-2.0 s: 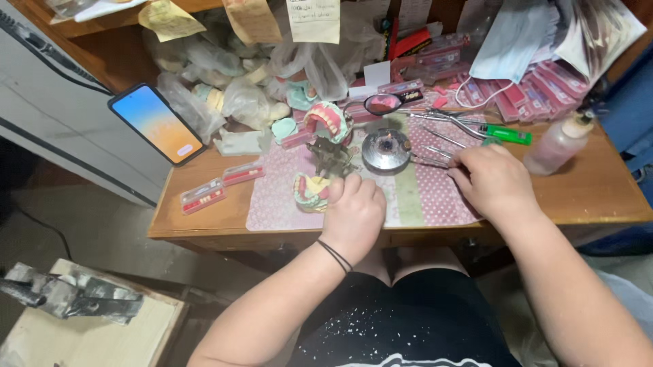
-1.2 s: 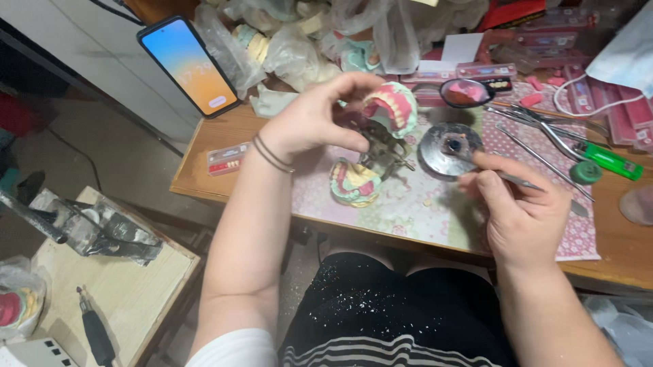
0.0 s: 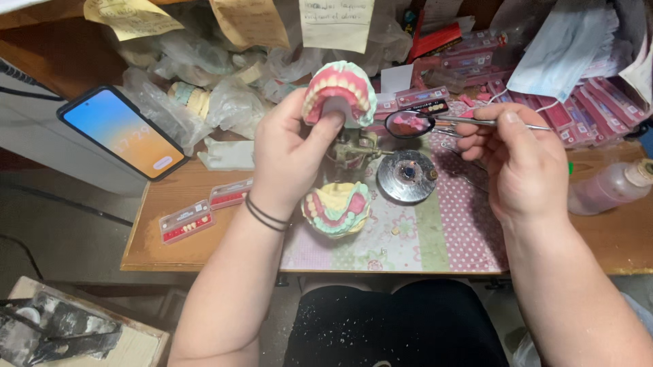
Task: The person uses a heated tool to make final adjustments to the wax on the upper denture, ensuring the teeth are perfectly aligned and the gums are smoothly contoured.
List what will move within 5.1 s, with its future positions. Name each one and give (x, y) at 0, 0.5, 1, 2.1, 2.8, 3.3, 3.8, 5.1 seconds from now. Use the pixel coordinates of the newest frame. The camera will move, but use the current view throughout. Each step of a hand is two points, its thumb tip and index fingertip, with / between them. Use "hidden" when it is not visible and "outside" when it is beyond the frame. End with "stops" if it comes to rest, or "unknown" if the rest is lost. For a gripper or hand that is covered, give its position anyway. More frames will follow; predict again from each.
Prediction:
metal wax carving tool: (488, 122) (466, 119) (464, 116) (410, 212) (461, 176) (469, 142) (417, 206) (421, 205)
left hand: (337, 114)/(338, 110) (328, 119)/(324, 113) (326, 118)/(324, 109) (317, 121)/(319, 112) (318, 117)/(318, 110) (319, 120)/(320, 108) (316, 119)/(319, 106) (315, 116)/(316, 104)
right hand: (504, 113)/(480, 115) (480, 109)/(468, 112) (485, 106)/(467, 109) (434, 218)/(420, 212) (493, 167)/(469, 170) (489, 132)/(465, 133) (449, 205)/(427, 203) (444, 204)/(424, 200)

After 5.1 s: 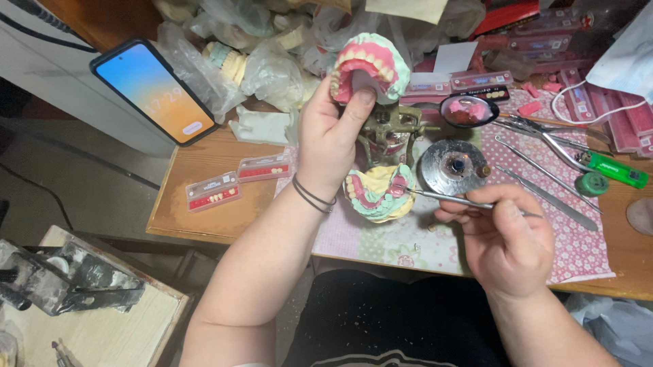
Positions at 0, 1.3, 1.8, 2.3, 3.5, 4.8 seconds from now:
hinged articulator with denture casts: (381, 133) (376, 134) (373, 132) (384, 141) (386, 162) (388, 173)
metal wax carving tool: (471, 203) (461, 205) (472, 202) (555, 141) (582, 142) (502, 196)
left hand: (368, 91)/(368, 78) (361, 92)/(364, 81) (358, 90)/(360, 72) (383, 99)/(386, 97) (389, 133)/(395, 105) (401, 145)/(407, 121)
right hand: (501, 206)/(475, 198) (505, 202)/(469, 199) (505, 205)/(485, 200) (578, 129)/(552, 131) (611, 129)/(573, 133) (511, 208)/(515, 201)

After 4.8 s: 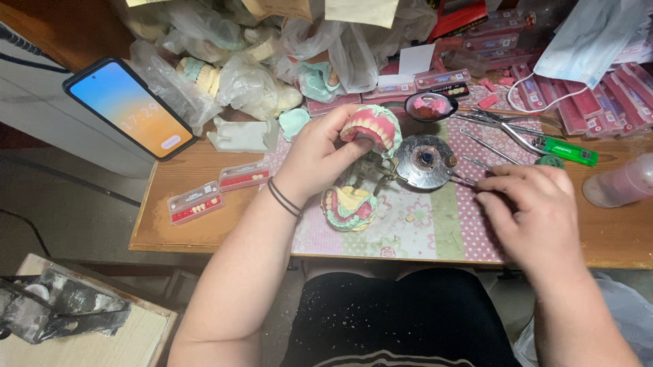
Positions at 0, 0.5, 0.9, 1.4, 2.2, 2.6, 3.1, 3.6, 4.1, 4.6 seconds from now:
metal wax carving tool: (469, 182) (493, 190) stops
small artificial tooth: (410, 217) (406, 220) (368, 205) (364, 212) stops
right hand: (478, 193)/(481, 186) (412, 224)/(410, 216) (375, 209)/(371, 198) (371, 216)/(365, 205) (366, 223)/(358, 211) (366, 224)/(355, 212) (368, 226)/(357, 208) (365, 224)/(355, 213) (367, 220)/(358, 213) (365, 218)/(357, 216)

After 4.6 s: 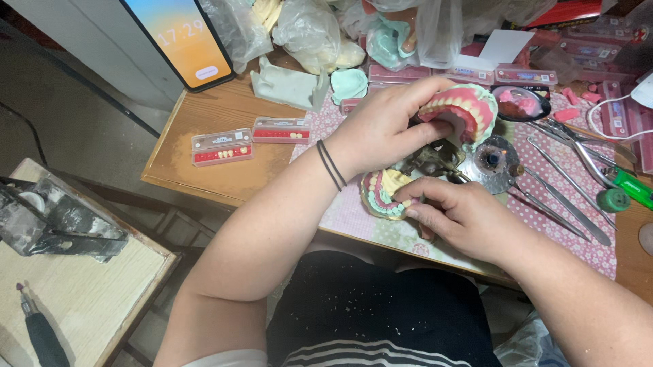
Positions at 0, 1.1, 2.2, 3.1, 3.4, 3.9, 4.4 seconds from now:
hinged articulator with denture casts: (426, 154) (416, 168) (423, 206) (424, 203) (422, 204) (426, 206) (408, 181)
left hand: (447, 127)/(459, 92) (413, 117)/(431, 86) (409, 233)/(435, 170) (418, 257)/(440, 167) (413, 250)/(437, 171) (413, 274)/(441, 172) (423, 151)/(449, 106)
right hand: (407, 210)/(397, 204) (400, 246)/(421, 195) (409, 256)/(437, 206) (409, 250)/(441, 205) (403, 261)/(442, 206) (406, 259)/(441, 204) (390, 239)/(413, 194)

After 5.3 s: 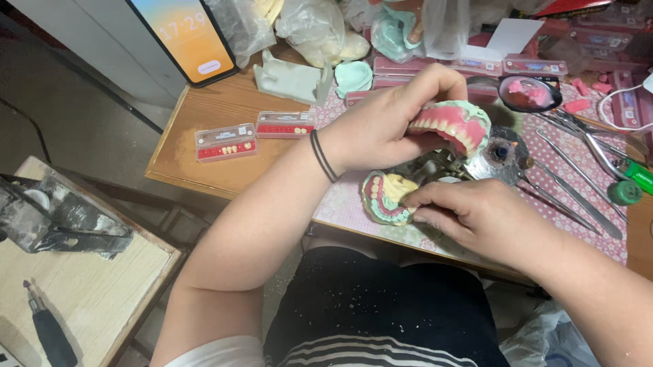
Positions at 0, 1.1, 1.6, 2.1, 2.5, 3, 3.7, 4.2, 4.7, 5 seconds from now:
hinged articulator with denture casts: (423, 163) (425, 163) (424, 163) (425, 162) (422, 164) (428, 182) (439, 194) stops
left hand: (447, 146)/(458, 100) (438, 144)/(459, 98) (434, 142)/(460, 97) (438, 141)/(458, 98) (435, 139)/(469, 100) (410, 182)/(459, 111) (419, 212)/(449, 155) (430, 244)/(448, 164) (434, 244)/(453, 168) (397, 280)/(454, 167)
right hand: (416, 219)/(406, 204) (418, 219)/(404, 208) (422, 219)/(403, 206) (416, 220)/(405, 207) (409, 238)/(429, 180) (409, 244)/(431, 187) (419, 248)/(445, 189) (413, 244)/(454, 183) (413, 244)/(453, 179) (422, 251)/(446, 186)

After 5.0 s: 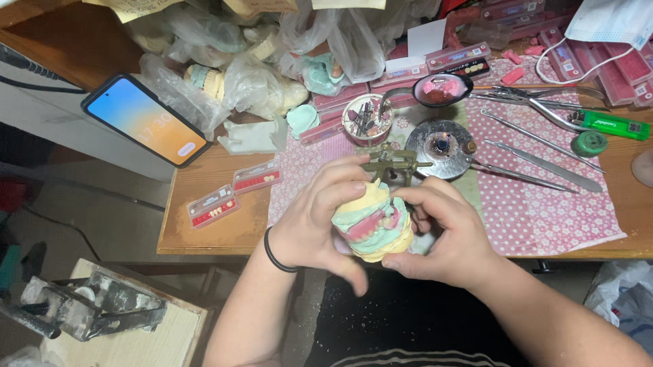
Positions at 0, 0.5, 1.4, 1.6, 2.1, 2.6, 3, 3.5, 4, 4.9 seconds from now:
hinged articulator with denture casts: (375, 212) (362, 183) (358, 184) (359, 184) (359, 184) (359, 184) (359, 182) (355, 189) (373, 205) (376, 203)
left hand: (358, 298)/(362, 188) (366, 155)/(359, 121) (365, 157)/(361, 122) (366, 158)/(362, 122) (367, 158)/(363, 121) (367, 158)/(363, 122) (363, 158)/(361, 121) (349, 164)/(339, 119) (347, 226)/(361, 174) (369, 255)/(361, 175)
right hand: (385, 263)/(393, 197) (371, 246)/(380, 198) (379, 232)/(371, 225) (379, 232)/(371, 226) (380, 233)/(370, 225) (379, 234)/(370, 226) (386, 248)/(367, 201) (367, 260)/(377, 200) (376, 260)/(387, 197) (372, 262)/(393, 182)

